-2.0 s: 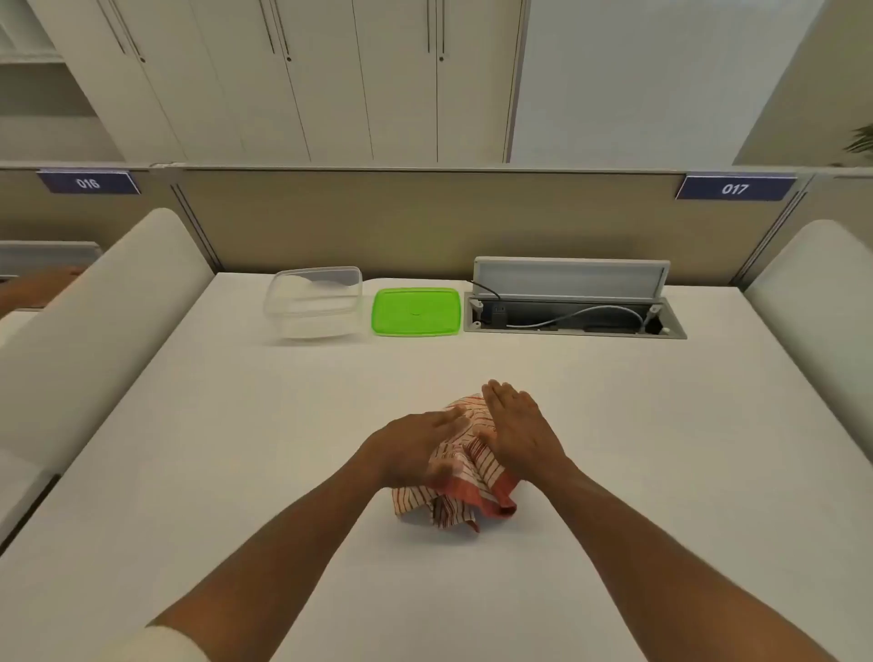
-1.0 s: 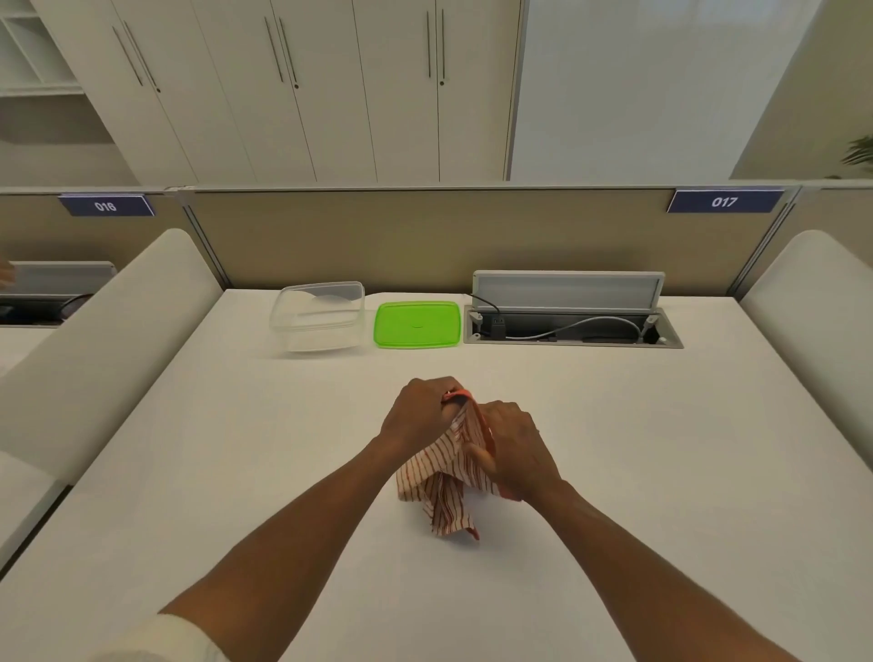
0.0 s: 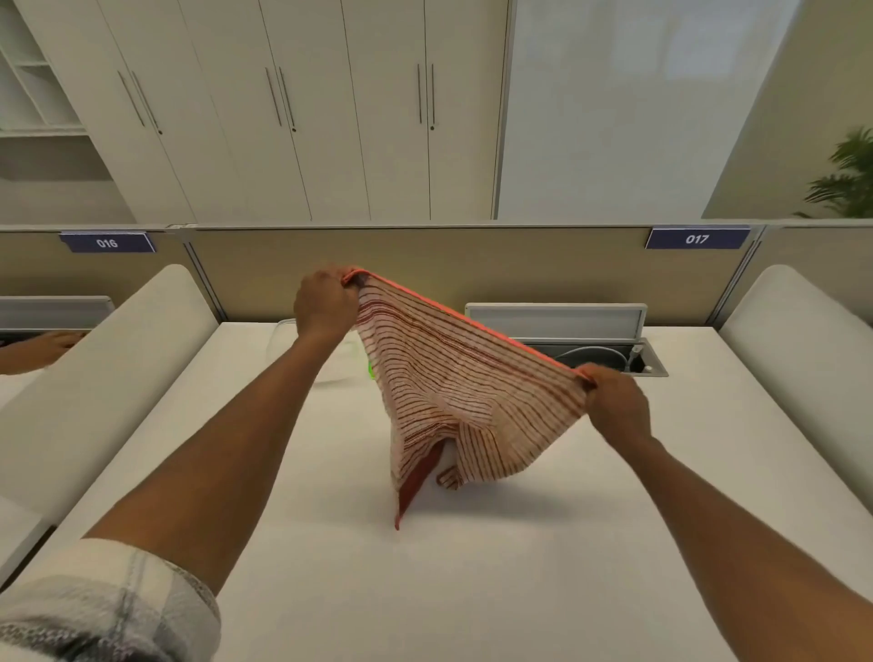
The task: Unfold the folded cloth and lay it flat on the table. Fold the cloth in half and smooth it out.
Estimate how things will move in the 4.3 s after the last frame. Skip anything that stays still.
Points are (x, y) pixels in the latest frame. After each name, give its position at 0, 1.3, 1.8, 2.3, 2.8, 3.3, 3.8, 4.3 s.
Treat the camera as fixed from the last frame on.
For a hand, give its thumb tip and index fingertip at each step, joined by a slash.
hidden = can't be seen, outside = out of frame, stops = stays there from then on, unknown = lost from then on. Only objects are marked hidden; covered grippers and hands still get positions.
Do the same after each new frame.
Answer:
red and white striped cloth: (457, 388) (459, 451) (459, 455) (460, 443) (460, 442) (462, 447) (467, 445) (457, 441)
left hand: (352, 278)/(359, 284) (315, 438)/(319, 436) (348, 404)/(344, 411) (365, 393)/(363, 397) (367, 392)/(366, 396) (377, 396)/(368, 398) stops
right hand: (585, 386)/(572, 385) (603, 476)/(598, 470) (578, 417)/(584, 429) (562, 396)/(565, 409) (558, 397)/(561, 410) (551, 410)/(566, 408) (404, 433)/(411, 417) (348, 471)/(357, 447)

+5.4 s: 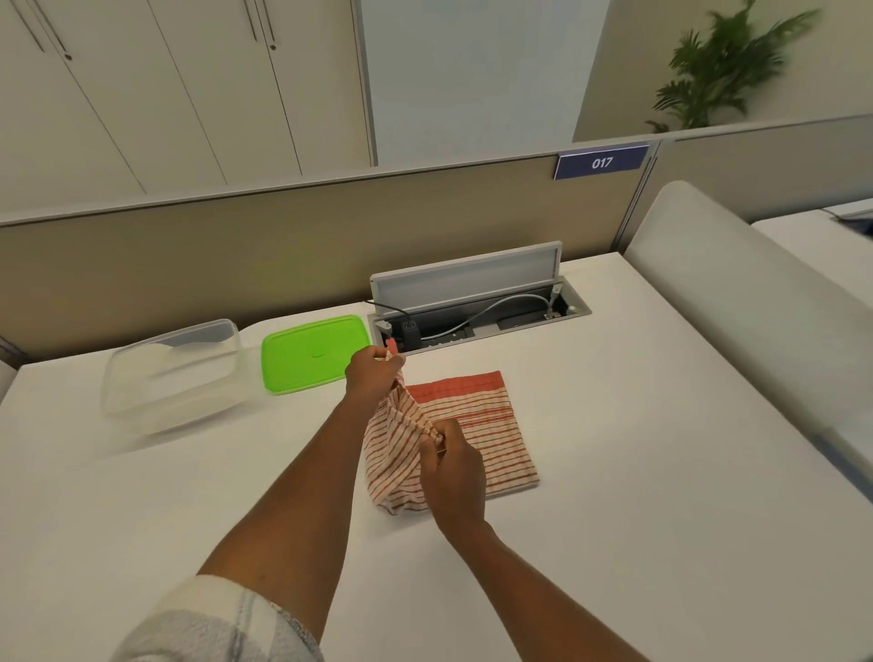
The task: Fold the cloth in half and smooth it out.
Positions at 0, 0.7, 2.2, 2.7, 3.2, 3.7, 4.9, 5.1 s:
red and white striped cloth: (443, 434) (483, 432) (469, 433) (466, 437) (465, 432) (460, 421) (455, 408) (457, 409)
left hand: (400, 355)/(391, 355) (493, 371)/(493, 373) (444, 483)/(448, 447) (423, 502)/(425, 476) (409, 474)/(411, 471) (399, 427)/(402, 433) (399, 388)/(394, 394) (393, 391)/(386, 387)
right hand: (425, 433)/(428, 433) (531, 458)/(530, 477) (505, 500)/(503, 466) (522, 497)/(505, 470) (539, 494)/(524, 484) (515, 426)/(514, 416) (495, 372)/(501, 365) (497, 376)/(504, 363)

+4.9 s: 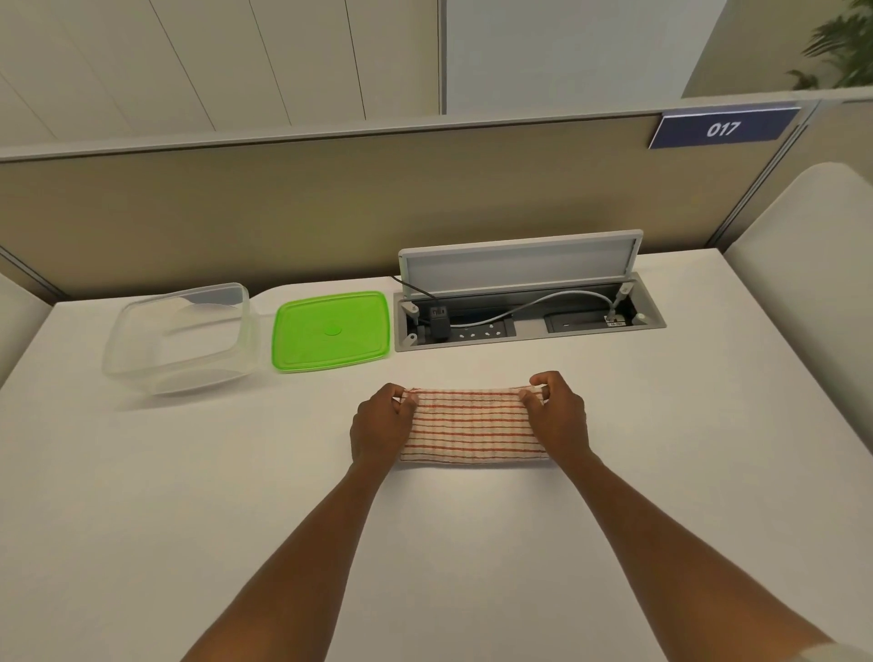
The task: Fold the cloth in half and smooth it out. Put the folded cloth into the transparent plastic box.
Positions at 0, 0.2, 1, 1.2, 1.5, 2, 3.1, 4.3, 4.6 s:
red and white striped cloth: (471, 424) (473, 426) (469, 427) (470, 428) (471, 428) (470, 429) (459, 455) (218, 360) (162, 330)
left hand: (409, 392)/(403, 396) (402, 394)/(396, 387) (458, 448)/(452, 403) (456, 450)/(443, 403) (454, 451)/(439, 402) (419, 422)/(395, 422) (395, 451)/(385, 451) (136, 360)/(126, 362) (78, 330)/(69, 332)
right hand: (526, 390)/(534, 382) (527, 396)/(539, 379) (483, 446)/(487, 405) (494, 448)/(497, 408) (501, 447)/(501, 408) (516, 436)/(543, 422) (521, 458)/(520, 454) (282, 351)/(295, 331) (222, 318)/(235, 300)

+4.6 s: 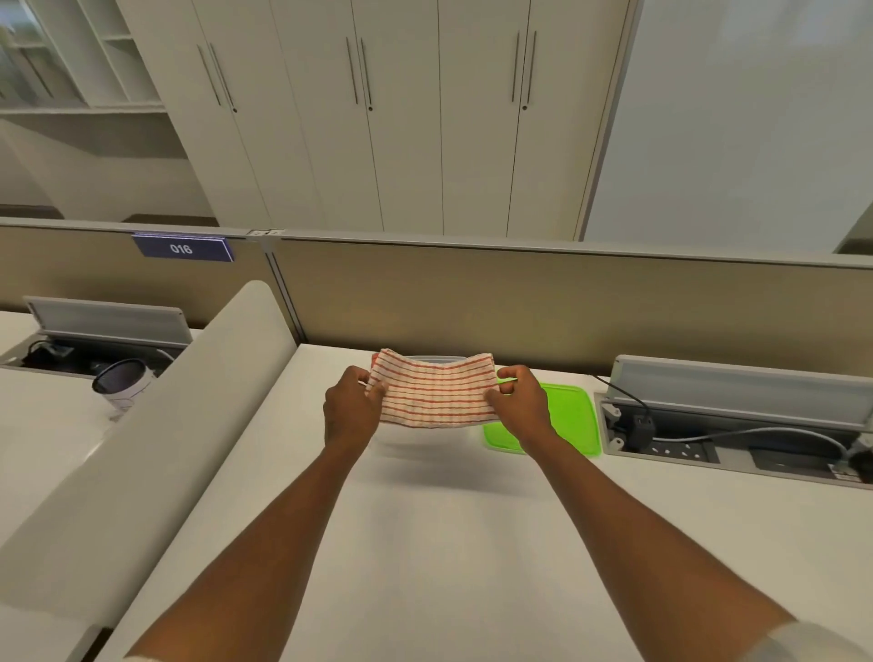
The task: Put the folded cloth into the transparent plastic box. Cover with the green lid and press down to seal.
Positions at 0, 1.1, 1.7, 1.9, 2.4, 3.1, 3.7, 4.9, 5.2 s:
red and white striped cloth: (435, 392) (415, 388) (415, 394) stops
green plastic lid: (551, 418) (551, 418) (551, 418) (551, 418) (551, 418) (551, 418) (540, 424) (516, 380) (465, 378)
left hand: (380, 380)/(368, 379) (380, 377)/(365, 375) (389, 392)/(381, 373) (389, 404)/(379, 386) (393, 393)/(384, 381) (517, 452)/(529, 441) (509, 445)/(519, 443) (458, 380)/(449, 362) (405, 374)/(398, 357)
right hand: (489, 393)/(497, 378) (461, 373)/(468, 361) (464, 389)/(455, 377) (463, 395)/(460, 391) (461, 399)/(455, 390) (561, 439)/(555, 408) (592, 467)/(576, 439) (588, 365)/(592, 354) (519, 369)/(526, 350)

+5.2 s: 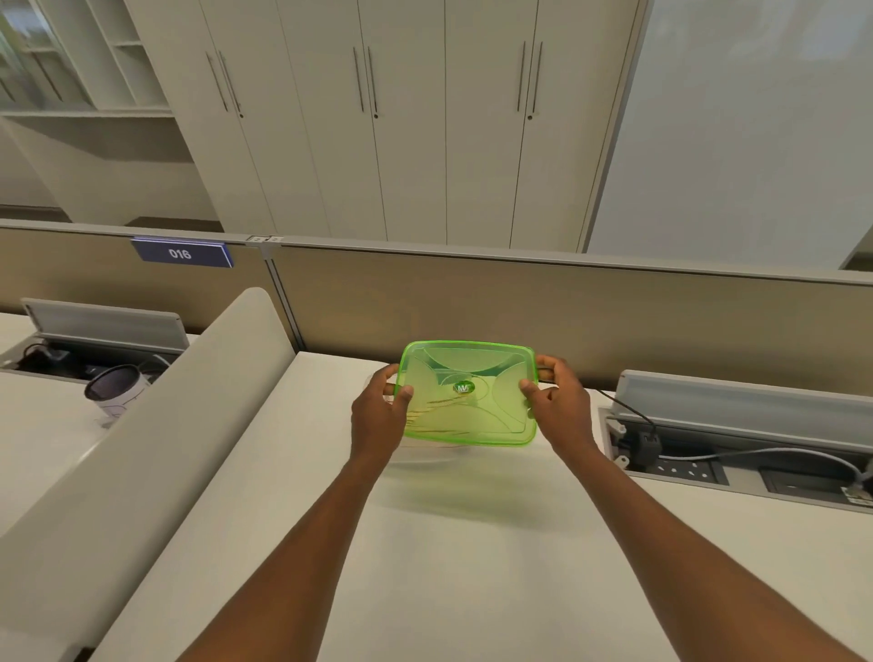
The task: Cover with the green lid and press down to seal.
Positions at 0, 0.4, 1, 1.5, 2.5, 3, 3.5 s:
green plastic lid: (467, 392) (421, 402) stops
left hand: (405, 388)/(398, 369) (374, 403)/(356, 386) (375, 402)/(357, 389) (373, 404)/(361, 378) (371, 404)/(365, 374) (374, 406)/(365, 374) (416, 410)/(404, 381)
right hand: (523, 385)/(530, 365) (461, 395)/(472, 368) (458, 399)/(471, 376) (461, 398)/(472, 371) (462, 397)/(473, 372) (463, 398)/(474, 374) (435, 409)/(445, 380)

